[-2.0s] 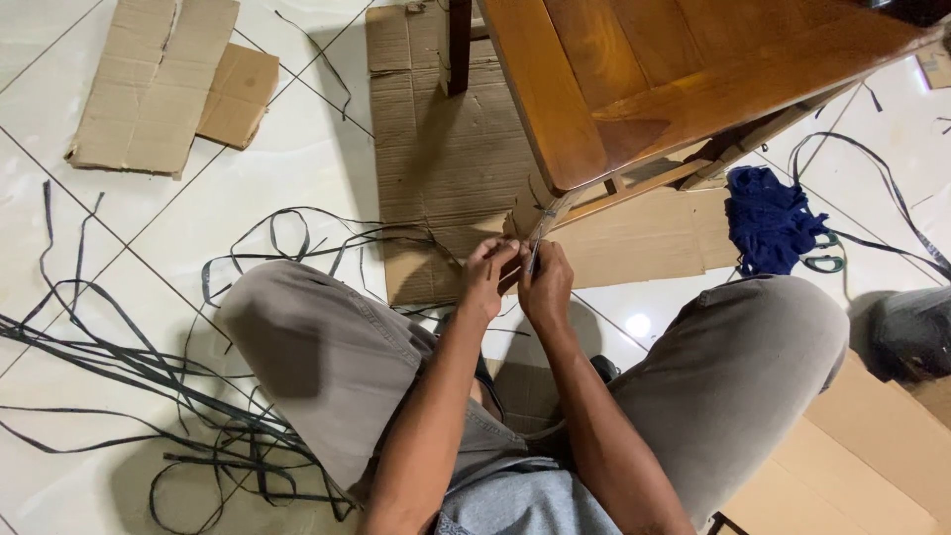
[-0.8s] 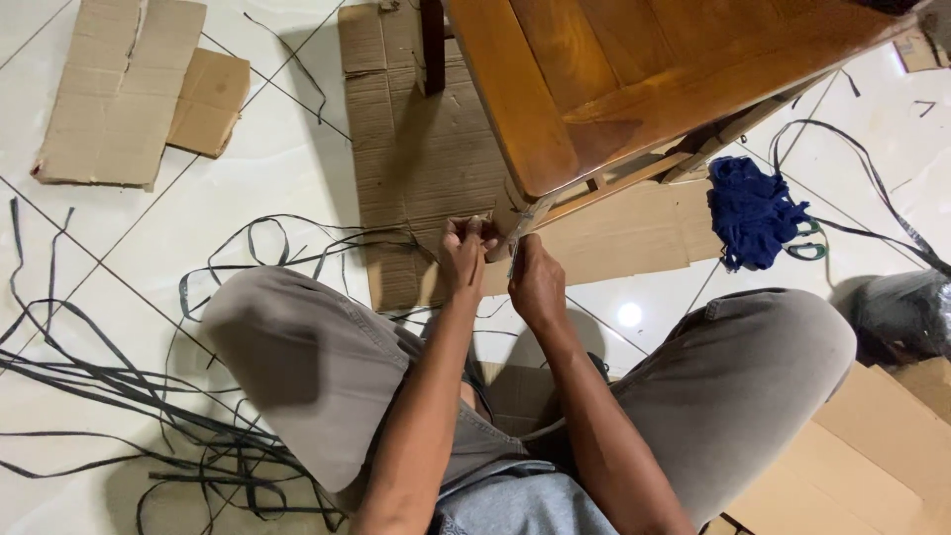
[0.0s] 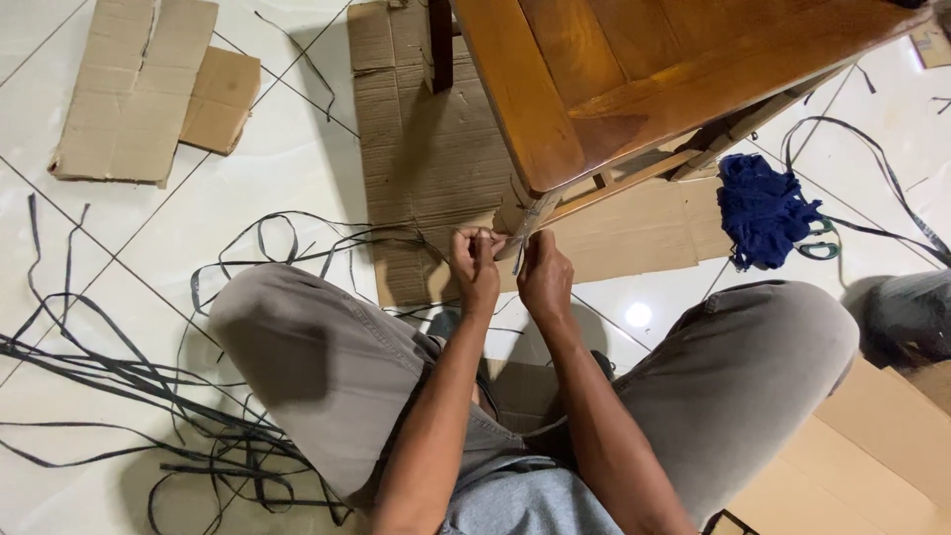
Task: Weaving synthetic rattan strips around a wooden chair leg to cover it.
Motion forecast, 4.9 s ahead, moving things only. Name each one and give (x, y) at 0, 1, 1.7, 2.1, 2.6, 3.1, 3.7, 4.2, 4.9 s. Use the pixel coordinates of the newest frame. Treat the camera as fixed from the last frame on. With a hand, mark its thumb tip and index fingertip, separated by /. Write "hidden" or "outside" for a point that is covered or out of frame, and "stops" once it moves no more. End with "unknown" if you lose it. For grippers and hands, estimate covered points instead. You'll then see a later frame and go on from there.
left hand: (484, 231)/(487, 235) (504, 234)/(505, 240) (507, 242)/(511, 247) (505, 237)/(506, 244) (506, 236)/(503, 244) (509, 236)/(507, 242) (508, 238)/(509, 240) (506, 242)/(507, 244) (501, 233)/(495, 244)
right hand: (528, 245)/(533, 247) (512, 245)/(514, 242) (518, 247)/(514, 246) (520, 245)/(519, 245) (520, 245)/(516, 243) (509, 245)/(513, 242) (520, 244)/(514, 247) (515, 251)/(511, 248) (519, 248)/(519, 244)

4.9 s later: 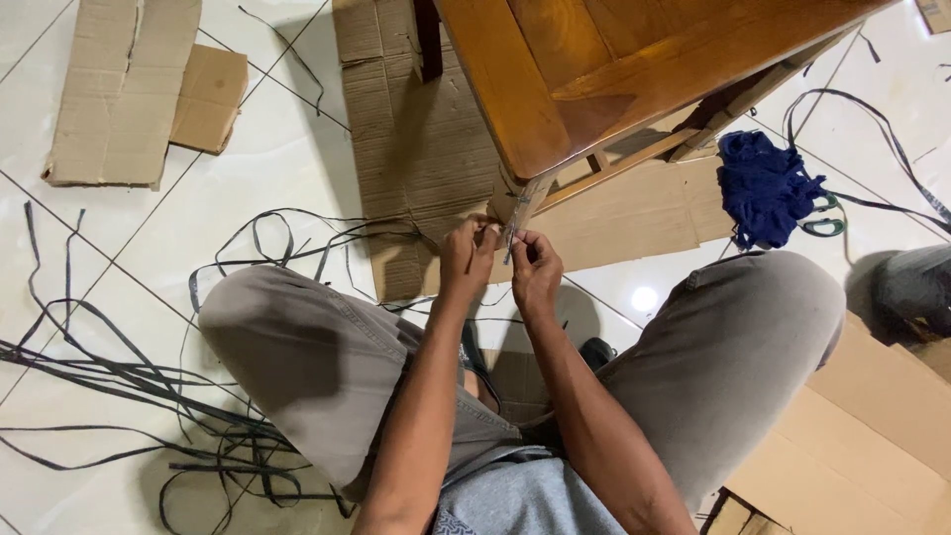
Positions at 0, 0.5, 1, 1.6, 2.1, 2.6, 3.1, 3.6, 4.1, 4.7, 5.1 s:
thin black tying strip: (504, 232) (503, 232) (502, 240) (502, 239) (498, 243) (489, 269) (477, 284) (455, 296) (448, 300) (442, 298) (456, 294)
left hand: (495, 226)/(489, 238) (492, 222)/(489, 227) (495, 230)/(498, 235) (500, 230)/(501, 229) (491, 236)/(494, 236) (488, 246)/(486, 246) (466, 263)/(470, 257) (424, 286)/(430, 275) (428, 312)/(433, 303) (399, 286)/(397, 283) (444, 313)/(441, 318)
right hand: (514, 241)/(514, 237) (519, 241)/(517, 246) (509, 245)/(509, 250) (505, 250)/(503, 254) (494, 257)/(496, 264) (492, 278)/(493, 287) (488, 291)/(487, 296) (471, 297)/(474, 296) (467, 304)/(468, 298) (466, 292)/(471, 289) (464, 291)/(467, 288)

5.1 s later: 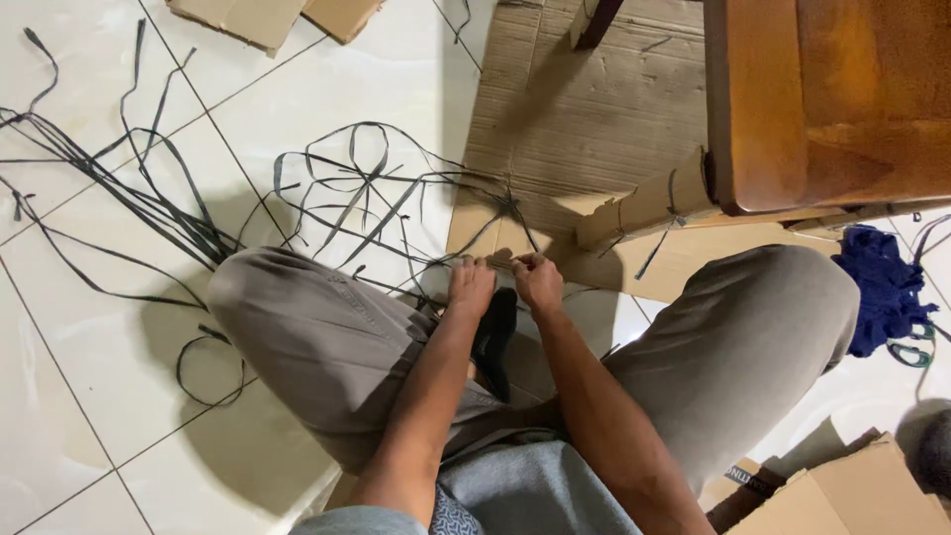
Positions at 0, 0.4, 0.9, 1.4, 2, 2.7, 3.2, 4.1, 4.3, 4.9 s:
thin black tying strip: (502, 263) (508, 261) (497, 270) (501, 272) (512, 255) (542, 253) (581, 267) (584, 281) stops
left hand: (482, 277)/(478, 281) (483, 233)/(480, 235) (468, 238)/(470, 234) (468, 236)/(457, 224) (508, 250)/(504, 261) (513, 226)/(505, 235) (579, 269)/(570, 270) (559, 218)/(559, 208) (556, 227)/(556, 218) (533, 256)/(530, 252)
right hand: (514, 264)/(516, 262) (533, 245)/(528, 250) (514, 286)/(520, 283) (520, 301)/(520, 297) (532, 270)/(514, 251) (562, 259)/(565, 262) (587, 269)/(583, 268) (624, 244)/(619, 247) (598, 240)/(597, 248) (607, 237)/(602, 244)

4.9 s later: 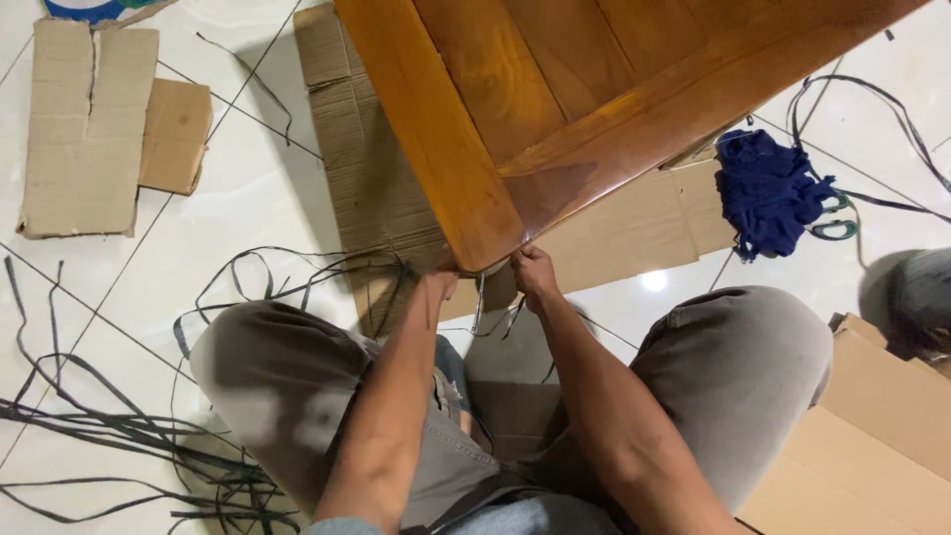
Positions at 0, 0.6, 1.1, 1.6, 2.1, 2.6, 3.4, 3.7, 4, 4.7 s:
thin black tying strip: (510, 290) (509, 299) (502, 284) (502, 297) (504, 304) (503, 301) (495, 301) (487, 298) (483, 302) (481, 293)
left hand: (462, 288)/(459, 285) (457, 302)/(453, 306) (453, 263)/(458, 266) (450, 287)/(454, 287) (497, 303)/(499, 301) (497, 313)/(498, 306) (484, 296)/(482, 297) (479, 300)/(471, 307) (475, 304)/(471, 311) (466, 277)/(462, 282)
right hand: (510, 249)/(509, 257) (509, 264)/(514, 267) (516, 264)/(514, 267) (515, 278)/(516, 288) (510, 292)/(509, 298) (502, 293)/(500, 297) (496, 295)/(496, 299) (496, 296)/(499, 300) (490, 299)/(493, 297) (484, 299)/(489, 303)

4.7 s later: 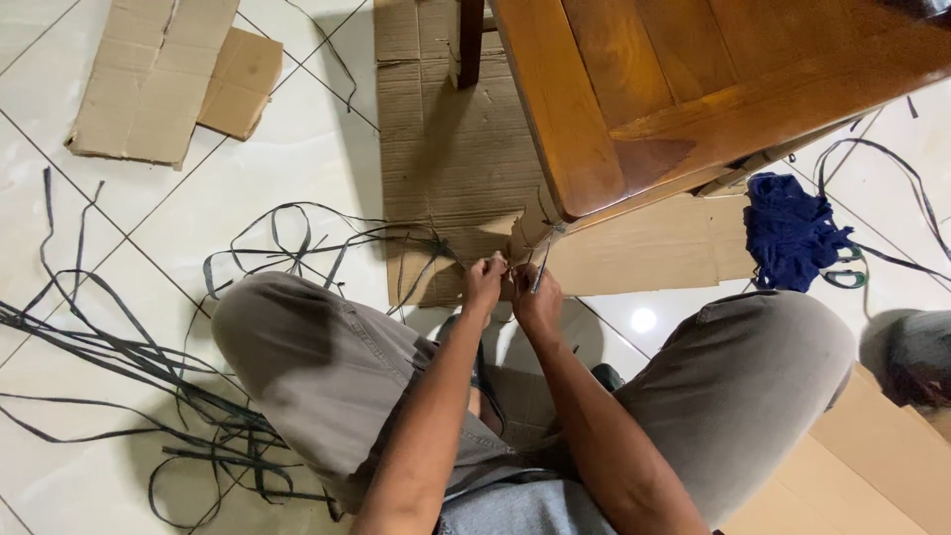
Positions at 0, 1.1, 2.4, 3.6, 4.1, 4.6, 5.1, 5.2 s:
left hand: (499, 251)/(490, 259) (505, 279)/(507, 270) (493, 246)/(495, 246) (485, 244)/(487, 245) (495, 256)/(498, 256) (501, 266)/(502, 265) (499, 263)/(500, 259) (508, 268)/(502, 266)
right hand: (515, 273)/(518, 278) (515, 278)/(517, 275) (526, 277)/(519, 269) (526, 272)/(518, 274) (519, 267)/(513, 260) (513, 277)/(510, 264) stops

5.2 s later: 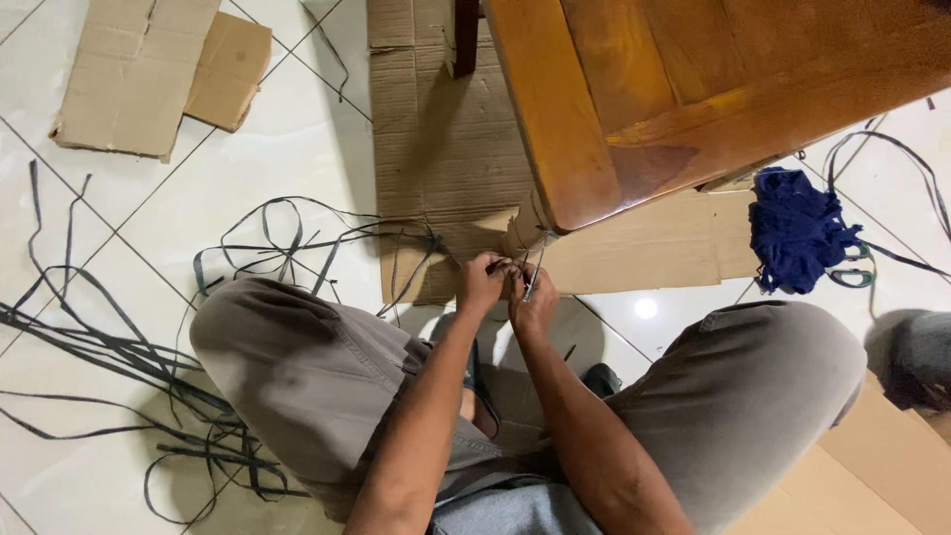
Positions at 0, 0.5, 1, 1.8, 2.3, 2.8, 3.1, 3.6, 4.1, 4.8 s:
left hand: (508, 266)/(503, 264) (502, 264)/(503, 264) (502, 264)/(502, 266) (503, 271)/(506, 265) (504, 268)/(505, 267) (495, 256)/(500, 256) (488, 248)/(492, 245) (487, 245)/(492, 242) (483, 233)/(486, 234) (502, 262)/(501, 263)

